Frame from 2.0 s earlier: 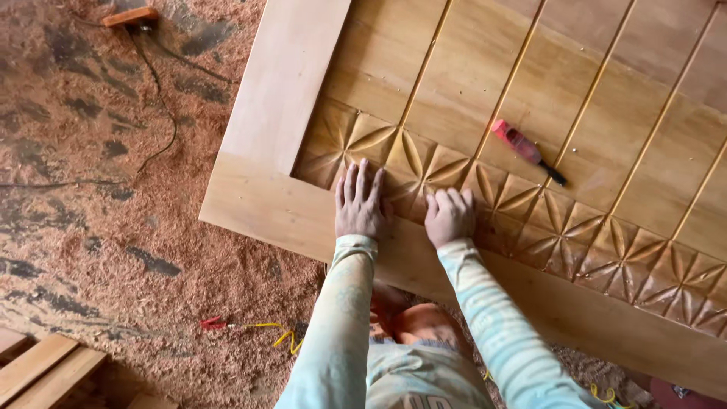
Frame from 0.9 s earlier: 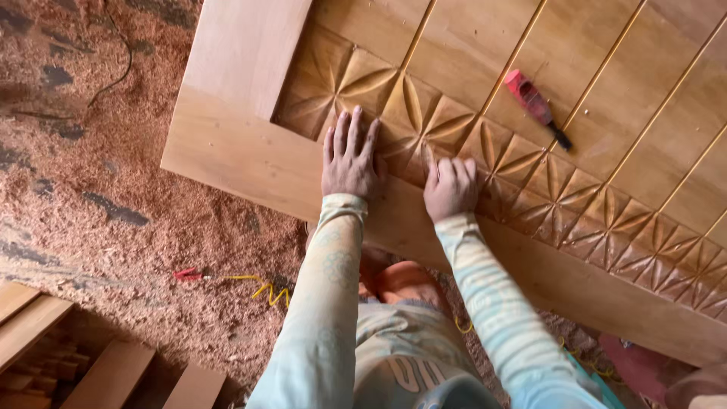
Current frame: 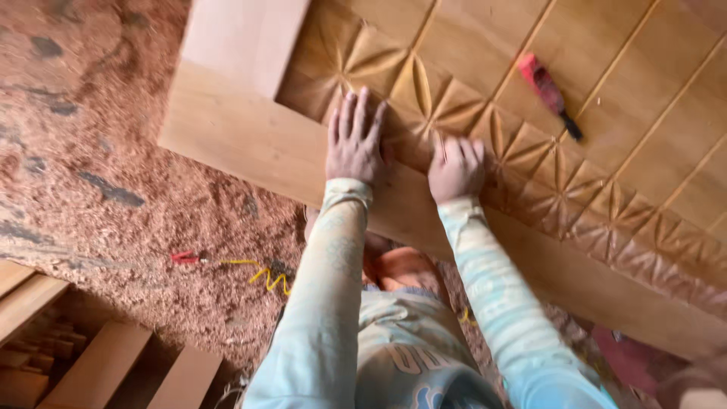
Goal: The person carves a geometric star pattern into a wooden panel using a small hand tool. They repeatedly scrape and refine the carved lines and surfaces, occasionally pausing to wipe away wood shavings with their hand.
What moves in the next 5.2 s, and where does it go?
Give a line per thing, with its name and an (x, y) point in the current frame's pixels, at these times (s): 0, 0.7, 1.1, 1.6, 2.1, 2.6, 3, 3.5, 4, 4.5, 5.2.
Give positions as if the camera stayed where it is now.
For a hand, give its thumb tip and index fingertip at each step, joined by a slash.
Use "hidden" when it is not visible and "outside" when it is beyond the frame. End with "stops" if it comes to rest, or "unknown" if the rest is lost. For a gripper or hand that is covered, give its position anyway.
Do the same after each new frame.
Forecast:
small folded piece of sandpaper: (436, 135) (433, 130) (431, 129) (427, 128) (430, 128) (437, 139) (449, 107) (482, 129) (411, 155) (414, 146) (416, 141)
left hand: (389, 141)/(384, 100) (382, 140)/(373, 96) (370, 136)/(370, 91) (376, 138)/(375, 96) (378, 142)/(378, 99) (392, 149)/(383, 108) (445, 124)/(429, 125) (480, 135)/(478, 139) (415, 159)/(405, 154) (417, 152)/(401, 153) (421, 154)/(417, 146)
right hand: (439, 140)/(446, 154) (435, 131)/(441, 141) (433, 132)/(440, 144) (425, 139)/(434, 149) (427, 138)/(436, 152) (437, 140)/(444, 150) (459, 89)/(453, 98) (495, 117)/(473, 116) (512, 137)/(526, 126) (504, 133)/(531, 106) (513, 144)/(536, 121)

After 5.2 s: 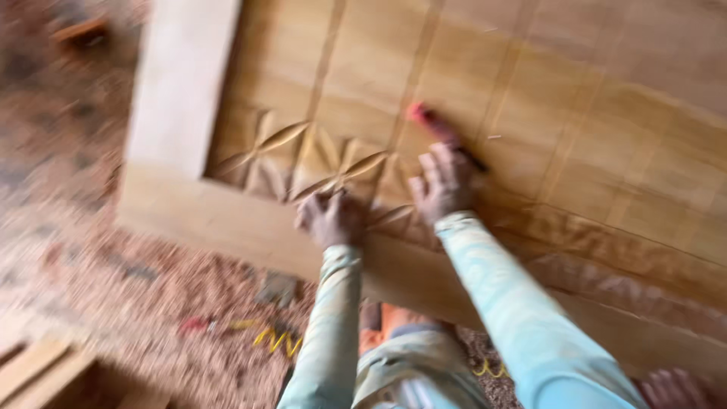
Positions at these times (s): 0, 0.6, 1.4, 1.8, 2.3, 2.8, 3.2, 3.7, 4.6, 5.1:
small folded piece of sandpaper: (340, 193) (358, 198) (353, 184) (362, 194) (364, 188) (369, 196) (365, 185) hidden hidden hidden
left hand: (347, 202)/(343, 197) (365, 199)/(359, 197) (356, 189)/(353, 188) (365, 194)/(359, 181) (367, 192)/(364, 189) (372, 195)/(364, 178) (366, 184)/(365, 179) (358, 185)/(346, 171) (367, 188)/(360, 183) (357, 174)/(351, 170)
right hand: (414, 180)/(423, 157) (434, 177)/(445, 153) (438, 182)/(448, 160) (438, 178)/(451, 157) (441, 181)/(452, 159) (444, 179)/(454, 157) (443, 184)/(454, 161) (429, 157)/(435, 130) (437, 154)/(446, 129) (433, 157)/(440, 133)

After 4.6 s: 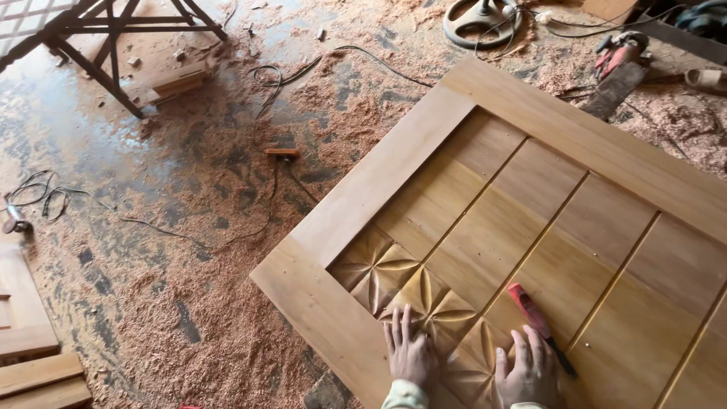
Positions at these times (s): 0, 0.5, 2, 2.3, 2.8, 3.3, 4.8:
small folded piece of sandpaper: hidden hidden (431, 354) (433, 361) (427, 288) (466, 384) (426, 353)
left hand: (429, 340)/(426, 334) (427, 325)/(423, 321) (433, 354)/(429, 351) (436, 356)/(432, 351) (434, 295)/(426, 305) (378, 303)/(365, 287) (357, 306)/(341, 286)
right hand: (500, 348)/(515, 332) (495, 347)/(509, 331) (500, 375)/(516, 358) (501, 376)/(517, 359) (504, 380)/(521, 364) (465, 386)/(464, 384) (435, 366)/(424, 351)

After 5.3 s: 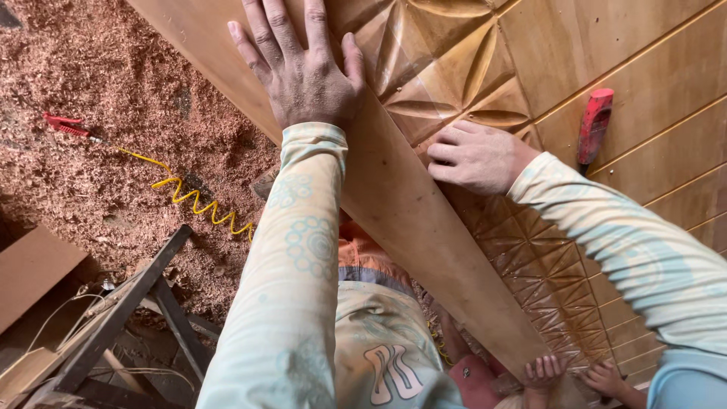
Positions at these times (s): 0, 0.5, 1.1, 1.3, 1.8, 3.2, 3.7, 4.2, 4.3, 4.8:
small folded piece of sandpaper: hidden hidden (435, 158) (437, 155) (446, 158) (448, 127) (445, 137) (441, 144) (437, 150) (440, 150)
left hand: (347, 41)/outside (348, 43)/outside (348, 41)/(311, 4) (348, 42)/(311, 6) (350, 39)/(313, 3) (351, 32)/outside (351, 32)/outside stops
right hand: (453, 173)/(440, 165) (457, 169)/(441, 164) (453, 174)/(443, 164) (458, 166)/(444, 157) (447, 163)/(455, 161) (447, 133)/(459, 149) (448, 135)/(459, 148) (438, 146)/(450, 155) (439, 144)/(449, 154) (441, 150)/(453, 161)

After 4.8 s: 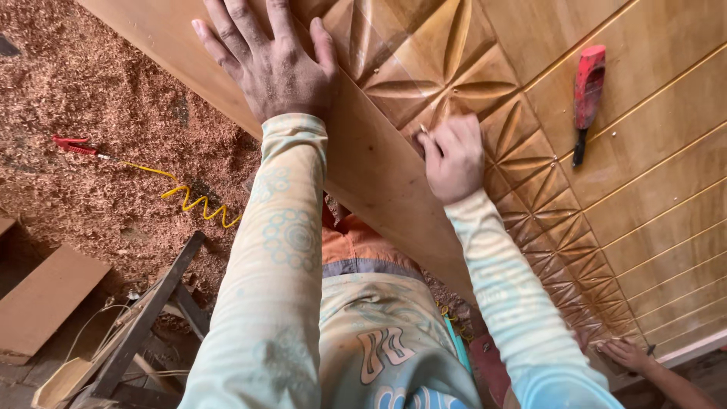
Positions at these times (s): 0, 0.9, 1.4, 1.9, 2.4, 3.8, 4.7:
small folded piece of sandpaper: (421, 133) (419, 138) (418, 118) (413, 137) (417, 99) hidden hidden
left hand: (314, 20)/outside (316, 19)/outside (316, 10)/outside (314, 16)/outside (296, 15)/outside (295, 7)/outside (290, 23)/outside
right hand: (422, 133)/(436, 143) (419, 139)/(429, 148) (425, 116)/(430, 124) (413, 132)/(425, 141) (415, 107)/(427, 124) (395, 118)/(386, 102) (405, 120)/(390, 114)

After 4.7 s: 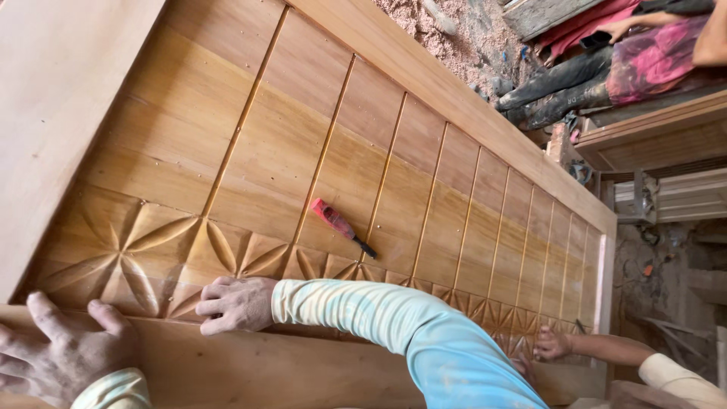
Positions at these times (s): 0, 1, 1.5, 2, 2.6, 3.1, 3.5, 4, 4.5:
small folded piece of sandpaper: hidden hidden hidden (226, 301) (225, 309) (225, 330) (227, 329) (226, 337) (225, 338)
right hand: (231, 319)/(216, 322) (235, 311)/(226, 313) (233, 312)/(222, 315) (232, 303)/(225, 302) (234, 313)/(228, 307) (236, 320)/(221, 322) (234, 327)/(220, 328) (235, 326)/(219, 327) (244, 324)/(223, 328)

